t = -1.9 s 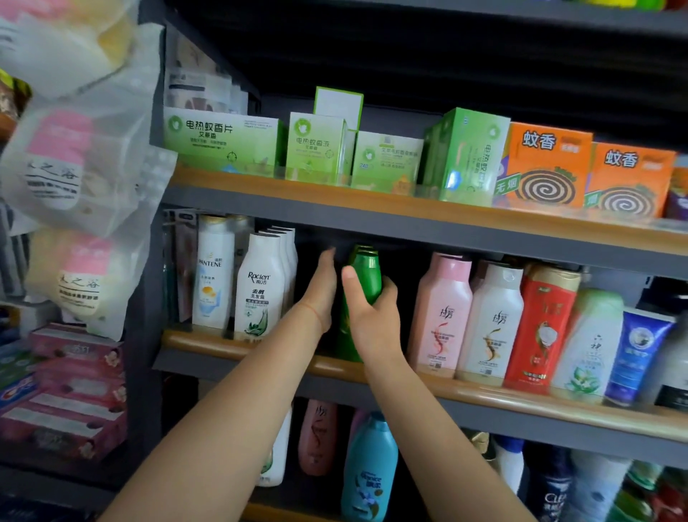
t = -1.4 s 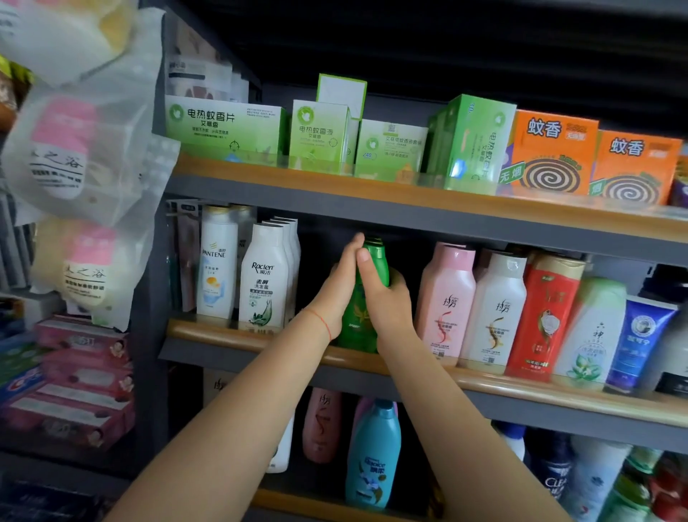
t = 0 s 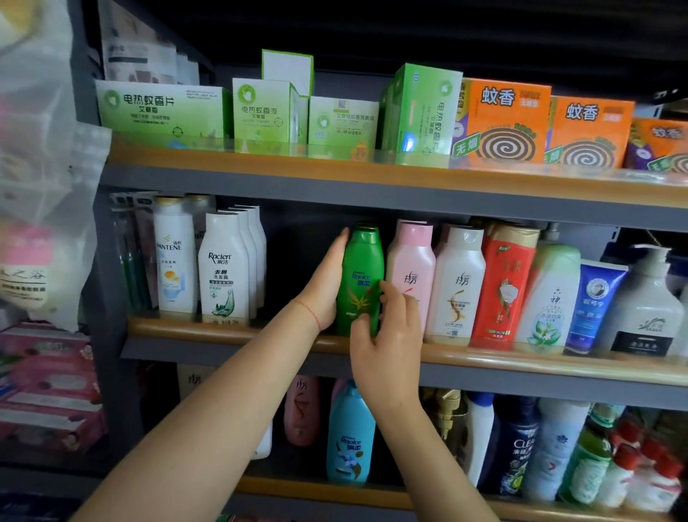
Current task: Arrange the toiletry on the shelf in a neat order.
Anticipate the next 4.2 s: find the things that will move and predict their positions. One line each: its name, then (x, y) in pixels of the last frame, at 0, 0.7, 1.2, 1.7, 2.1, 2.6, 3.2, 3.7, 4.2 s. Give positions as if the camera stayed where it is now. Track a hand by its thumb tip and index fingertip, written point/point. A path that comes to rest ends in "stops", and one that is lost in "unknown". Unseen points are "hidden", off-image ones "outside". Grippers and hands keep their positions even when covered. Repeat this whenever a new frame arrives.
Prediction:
white Raclen bottle with green motif: (224, 269) (224, 269) (227, 268) (272, 272) (310, 275) (316, 273) stops
white Raclen bottle with red coconut motif: hidden hidden hidden (241, 250) (241, 250) (241, 250) (247, 257) (248, 268) (270, 272)
left hand: (350, 230)/(376, 257) (215, 275)/(209, 266) (233, 251)/(245, 256) (294, 256)/(295, 248) (337, 264)/(333, 255) (257, 236)/(264, 242) (247, 221)/(242, 246) (269, 242)/(274, 247) (298, 253)/(294, 253)
right hand: (366, 314)/(379, 282) (237, 276)/(258, 257) (235, 279)/(244, 263) (281, 298)/(293, 266) (335, 308)/(338, 295) (293, 285)/(285, 274) (260, 229)/(233, 251) (251, 261)/(253, 258) (281, 308)/(277, 291)

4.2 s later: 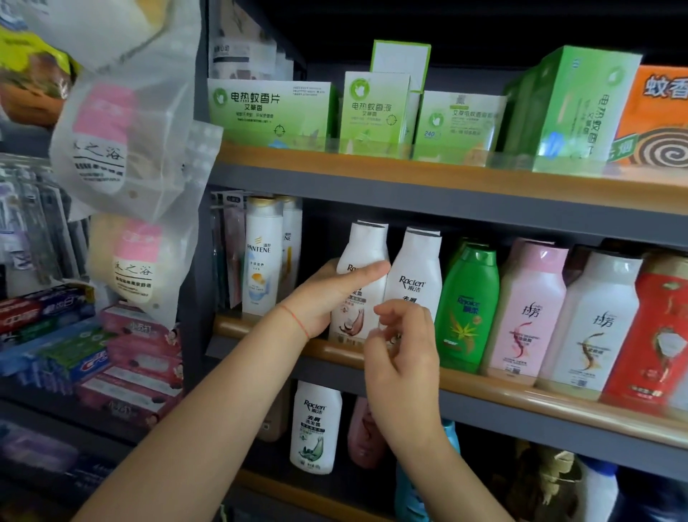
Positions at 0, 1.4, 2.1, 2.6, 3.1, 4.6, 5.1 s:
white Pantene bottle with gold cap: (261, 258) (284, 263) (320, 269) (312, 276) stops
turquoise Rejoice shampoo bottle: (419, 482) (419, 482) (419, 482) (419, 482) (419, 482) (432, 470) (434, 469)
left hand: (396, 268)/(385, 265) (308, 245)/(303, 243) (345, 259)/(338, 250) (306, 294)/(291, 275) (414, 455)/(403, 437) (410, 403)/(439, 423) (405, 408)/(442, 433)
right hand: (376, 330)/(374, 310) (307, 238)/(291, 250) (321, 330)/(324, 295) (344, 375)/(322, 372) (462, 492)/(466, 479) (460, 434)/(422, 436) (454, 467)/(454, 438)

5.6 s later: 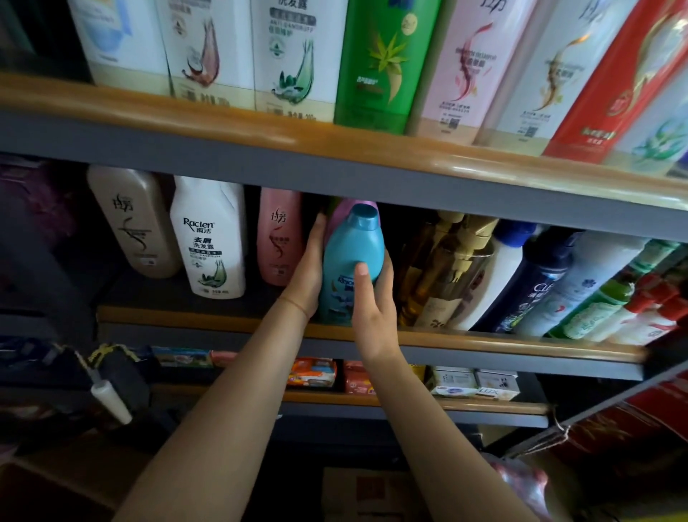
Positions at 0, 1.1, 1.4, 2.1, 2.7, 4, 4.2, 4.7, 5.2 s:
turquoise Rejoice shampoo bottle: (351, 265) (358, 262) (358, 261) (362, 265) (380, 268) (382, 271) (382, 269) (392, 267) (394, 266)
lilac shampoo bottle: (342, 217) (346, 220) (347, 219) (351, 218) (367, 221) (368, 226) stops
left hand: (324, 218)/(363, 237) (327, 212)/(365, 231) (333, 212)/(365, 229) (336, 231)/(366, 242) (354, 233)/(387, 250) (363, 217)/(386, 236) (363, 216)/(384, 236) (369, 234)/(378, 245) (413, 268)/(372, 227)
right hand: (359, 265)/(377, 242) (326, 292)/(384, 256) (323, 287)/(377, 250) (397, 252)/(374, 247) (385, 286)/(386, 273) (392, 299)/(410, 290) (393, 299)/(412, 290) (397, 298)/(407, 300) (393, 303)/(403, 304)

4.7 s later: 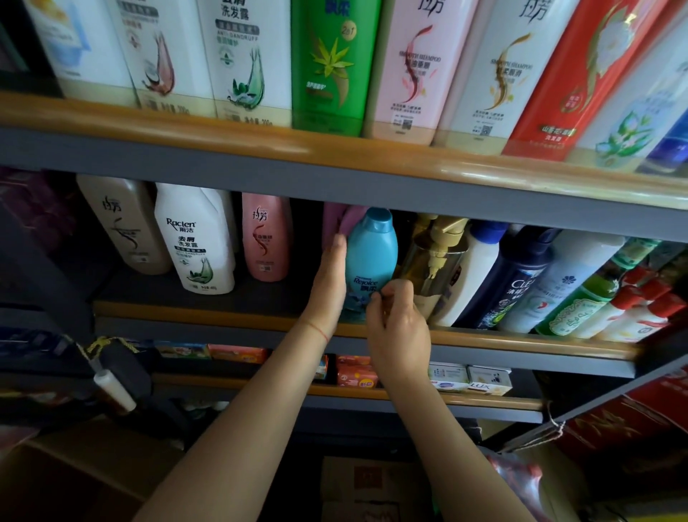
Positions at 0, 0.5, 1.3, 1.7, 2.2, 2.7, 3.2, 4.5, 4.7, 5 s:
pink Lafang shampoo bottle: (265, 234) (265, 234) (265, 234) (265, 234) (266, 228) (272, 236) (299, 246) (314, 259) stops
left hand: (344, 231)/(360, 242) (387, 265)/(353, 224) (347, 199)/(343, 197) (346, 204)/(350, 211) (270, 226)/(250, 214) (267, 202)/(259, 203) (300, 235)/(293, 226) (336, 261)/(302, 225) (336, 261)/(303, 225) (338, 267)/(302, 226)
right hand: (375, 294)/(385, 296) (370, 299)/(380, 300) (374, 297)/(382, 300) (368, 301)/(371, 303) (288, 234)/(303, 223) (276, 210)/(292, 212) (309, 239)/(324, 243) (375, 239)/(402, 222) (357, 227)/(397, 233) (362, 228)/(385, 227)

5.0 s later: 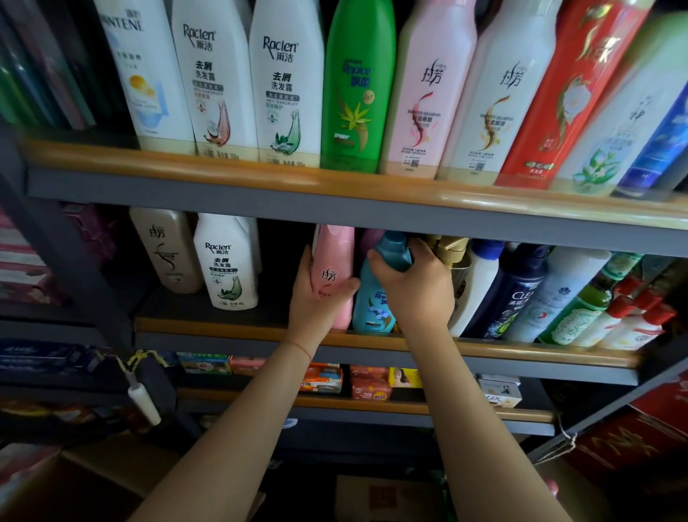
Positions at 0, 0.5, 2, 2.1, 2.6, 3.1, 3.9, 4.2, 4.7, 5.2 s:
white Raclen bottle with green motif: (226, 259) (226, 259) (238, 269) (242, 272) (262, 275) (266, 271) (276, 270) stops
beige Lafang shampoo bottle: (166, 249) (166, 249) (166, 249) (166, 249) (166, 249) (166, 249) (166, 249) (168, 241) (180, 243) (197, 262)
left hand: (355, 283)/(321, 247) (244, 279)/(234, 276) (251, 269)/(235, 235) (255, 273)/(241, 237) (279, 283)/(266, 246) (280, 269)/(273, 243) (241, 255)/(244, 248) (170, 238)/(142, 241) (163, 219)/(168, 220) (176, 243)/(191, 243)
right hand: (376, 248)/(397, 246) (288, 296)/(280, 293) (260, 234)/(233, 238) (266, 237)/(241, 243) (293, 248)/(281, 250) (275, 294)/(287, 270) (253, 311)/(242, 307) (171, 258)/(204, 241) (165, 230)/(205, 224) (179, 263)/(213, 255)

